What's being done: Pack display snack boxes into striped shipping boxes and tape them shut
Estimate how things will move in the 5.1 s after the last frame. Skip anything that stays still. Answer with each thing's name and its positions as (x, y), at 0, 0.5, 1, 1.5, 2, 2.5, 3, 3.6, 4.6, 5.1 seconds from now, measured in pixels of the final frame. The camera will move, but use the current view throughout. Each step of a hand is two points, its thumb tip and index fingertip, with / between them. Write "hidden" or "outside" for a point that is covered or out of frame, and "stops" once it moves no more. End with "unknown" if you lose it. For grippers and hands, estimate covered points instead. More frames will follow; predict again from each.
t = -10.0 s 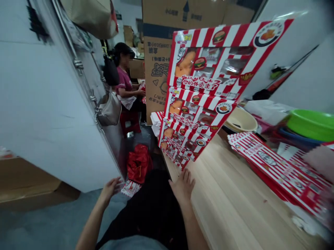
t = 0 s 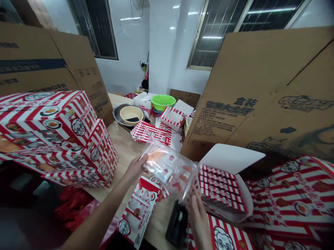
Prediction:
red windowed display snack box: (139, 210) (138, 210) (157, 215) (162, 227) (166, 231) (159, 232) (166, 213) (170, 233) (165, 238) (167, 240)
clear plastic snack tray: (170, 170) (180, 173) (185, 175) (190, 177) (189, 179) hidden hidden hidden hidden hidden
left hand: (149, 156)/(152, 161) (149, 174)/(149, 175) (161, 175)/(160, 176) (162, 182)/(159, 183) (167, 190)/(165, 185) (158, 188)/(155, 192) (168, 228)/(166, 191) (156, 194)/(151, 177) (164, 197)/(169, 199) (164, 198)/(169, 198)

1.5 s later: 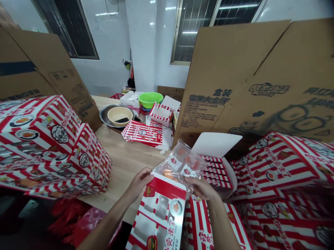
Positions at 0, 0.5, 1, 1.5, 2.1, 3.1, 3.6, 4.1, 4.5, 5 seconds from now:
red windowed display snack box: (158, 215) (162, 218) (155, 220) (161, 203) (165, 218) (161, 224) (162, 225) (161, 236) (158, 245) (134, 204)
left hand: (155, 176)/(153, 177) (160, 182)/(159, 178) (152, 182)/(150, 187) (165, 215)/(160, 184) (150, 188)/(145, 173) (158, 188)/(163, 189) (157, 190)/(162, 189) (153, 206)/(158, 197) (154, 208)/(154, 206) (133, 182)/(133, 178)
right hand: (185, 179)/(183, 179) (192, 159)/(190, 151) (173, 198)/(170, 200) (165, 182)/(165, 192) (181, 193)/(180, 181) (179, 191)/(175, 186) (175, 194)/(175, 194) (179, 210)/(174, 200) (176, 216)/(168, 212) (173, 220)/(173, 223)

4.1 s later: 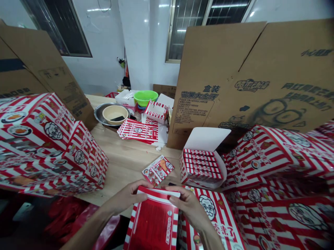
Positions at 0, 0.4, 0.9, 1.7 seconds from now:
red windowed display snack box: (154, 220) (151, 227) (130, 194) (141, 193)
left hand: (147, 195)/(152, 188) (148, 196)/(148, 195) (128, 174)/(128, 171) (135, 171)/(134, 168)
right hand: (170, 196)/(166, 188) (167, 201)/(160, 198) (168, 210)/(168, 212) (167, 214)/(165, 219)

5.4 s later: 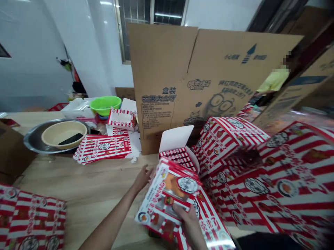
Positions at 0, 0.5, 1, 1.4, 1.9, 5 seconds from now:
red windowed display snack box: (167, 201) (234, 208) (209, 189) (217, 195) (210, 192) hidden
red windowed display snack box: (183, 169) (246, 189) (222, 171) (231, 177) (223, 174) hidden
striped shipping box with white lid, holding snack boxes: (178, 157) (159, 168) (145, 170) (145, 170) (144, 169) (143, 161)
left hand: (145, 168)/(145, 168) (142, 167)/(140, 166) (133, 171)/(133, 170) (135, 169)/(135, 164) (141, 182)/(138, 169) (130, 166)/(130, 164)
right hand: (175, 203)/(174, 192) (223, 219)/(225, 207) (204, 201)/(208, 198) (212, 210)/(217, 203) (206, 201)/(213, 194) (143, 165)/(144, 158)

